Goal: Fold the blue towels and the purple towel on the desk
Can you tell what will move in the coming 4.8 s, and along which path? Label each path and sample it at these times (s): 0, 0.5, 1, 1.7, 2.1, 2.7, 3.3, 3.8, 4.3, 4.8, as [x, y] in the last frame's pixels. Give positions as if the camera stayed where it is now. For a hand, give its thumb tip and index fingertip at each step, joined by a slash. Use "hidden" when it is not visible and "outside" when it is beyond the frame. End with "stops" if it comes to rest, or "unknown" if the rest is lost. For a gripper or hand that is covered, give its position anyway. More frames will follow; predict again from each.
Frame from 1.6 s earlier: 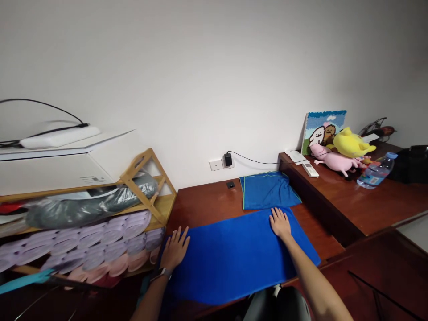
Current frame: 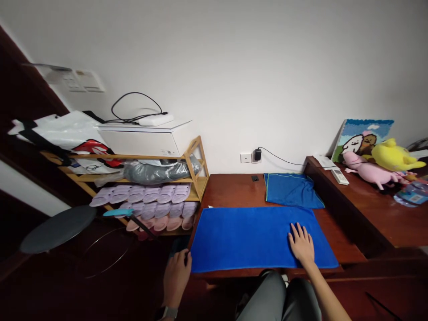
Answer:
left hand: [190, 253]/[190, 250] [208, 237]/[209, 226] [227, 215]/[224, 206] [256, 216]/[257, 208] [213, 215]/[211, 207] [246, 220]/[247, 211] [206, 216]/[203, 208] [252, 227]/[253, 217] [217, 223]/[216, 215] [208, 246]/[206, 232]
right hand: [290, 235]/[293, 225] [287, 236]/[290, 225] [273, 214]/[273, 206] [259, 214]/[258, 207] [303, 218]/[305, 211] [262, 218]/[261, 209] [301, 217]/[305, 210] [254, 228]/[254, 217] [306, 227]/[309, 220] [288, 241]/[289, 229]

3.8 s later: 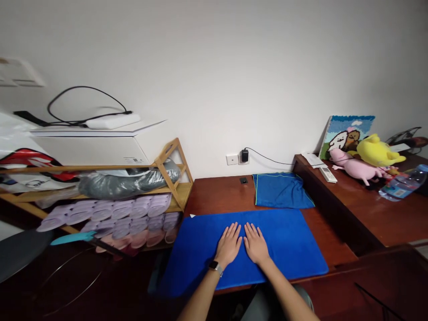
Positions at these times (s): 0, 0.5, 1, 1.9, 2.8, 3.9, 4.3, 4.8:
left hand: [241, 238]/[242, 226] [201, 237]/[201, 227] [192, 265]/[190, 249] [237, 249]/[236, 235] [239, 221]/[237, 212] [240, 227]/[241, 217] [199, 225]/[197, 215] [193, 229]/[192, 219]
right hand: [244, 238]/[243, 225] [298, 231]/[301, 222] [280, 249]/[281, 235] [249, 246]/[250, 232] [249, 221]/[248, 211] [242, 228]/[241, 218] [286, 220]/[289, 211] [290, 219]/[291, 211]

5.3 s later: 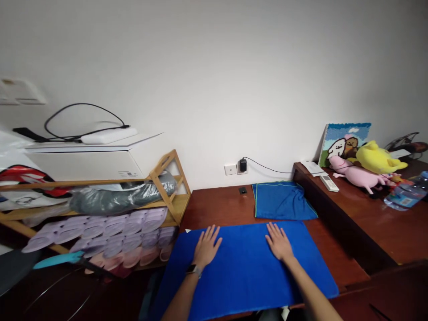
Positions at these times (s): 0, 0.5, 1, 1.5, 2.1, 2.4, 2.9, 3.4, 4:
left hand: [220, 238]/[219, 227] [199, 239]/[199, 227] [240, 242]/[241, 230] [195, 246]/[192, 234] [223, 263]/[221, 248] [191, 268]/[187, 252] [230, 255]/[230, 240] [192, 262]/[189, 247] [222, 240]/[222, 229]
right hand: [267, 236]/[268, 224] [298, 232]/[300, 224] [244, 241]/[243, 229] [298, 235]/[300, 225] [261, 260]/[261, 245] [309, 253]/[311, 240] [252, 254]/[252, 239] [296, 251]/[298, 238] [256, 234]/[255, 223]

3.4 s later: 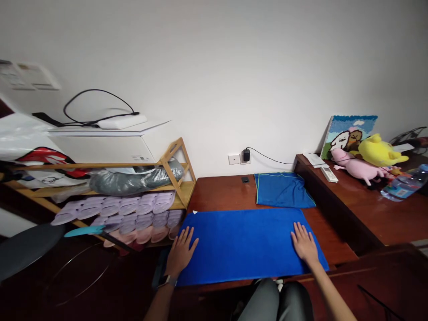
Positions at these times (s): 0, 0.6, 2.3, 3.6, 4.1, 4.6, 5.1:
royal blue towel with white tag: [245, 244] [245, 244] [246, 239] [204, 253] [178, 258] [164, 277] [215, 256]
left hand: [198, 239]/[194, 227] [224, 222]/[224, 213] [337, 272]/[334, 266] [163, 284]/[166, 285] [135, 267]/[140, 267] [121, 241]/[127, 232] [189, 206]/[188, 205]
right hand: [291, 234]/[294, 223] [256, 217]/[255, 209] [300, 204]/[301, 207] [191, 216]/[188, 217] [204, 201]/[207, 202] [257, 209]/[257, 203] [253, 200]/[251, 198]

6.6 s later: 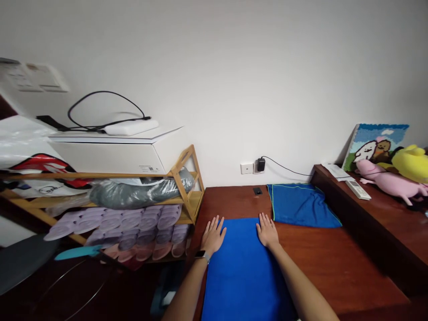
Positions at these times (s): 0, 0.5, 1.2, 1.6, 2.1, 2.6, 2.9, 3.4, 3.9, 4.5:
left hand: [224, 227]/[223, 217] [237, 237]/[238, 225] [241, 266]/[243, 249] [226, 276]/[227, 257] [230, 300]/[228, 275] [242, 280]/[243, 261] [226, 283]/[224, 262] [243, 271]/[245, 253] [222, 271]/[221, 254] [230, 256]/[229, 240]
right hand: [257, 223]/[259, 213] [246, 235]/[246, 224] [247, 259]/[246, 244] [261, 260]/[262, 244] [269, 285]/[271, 264] [247, 277]/[247, 257] [269, 271]/[272, 254] [249, 269]/[248, 251] [267, 266]/[269, 250] [262, 253]/[265, 239]

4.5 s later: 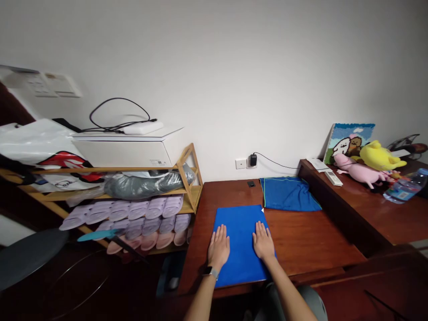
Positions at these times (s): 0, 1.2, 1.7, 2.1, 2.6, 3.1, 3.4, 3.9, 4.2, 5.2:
left hand: [226, 238]/[226, 226] [226, 234]/[225, 223] [227, 219]/[226, 210] [223, 217]/[221, 209] [238, 244]/[239, 232] [226, 245]/[225, 232] [237, 231]/[238, 220] [235, 216]/[233, 207] [224, 215]/[223, 207] [225, 238]/[225, 227]
right hand: [254, 234]/[256, 224] [256, 228]/[261, 219] [246, 215]/[248, 207] [250, 214]/[253, 205] [244, 243]/[244, 231] [255, 240]/[257, 229] [243, 230]/[243, 219] [244, 214]/[245, 205] [254, 212]/[256, 204] [257, 234]/[258, 223]

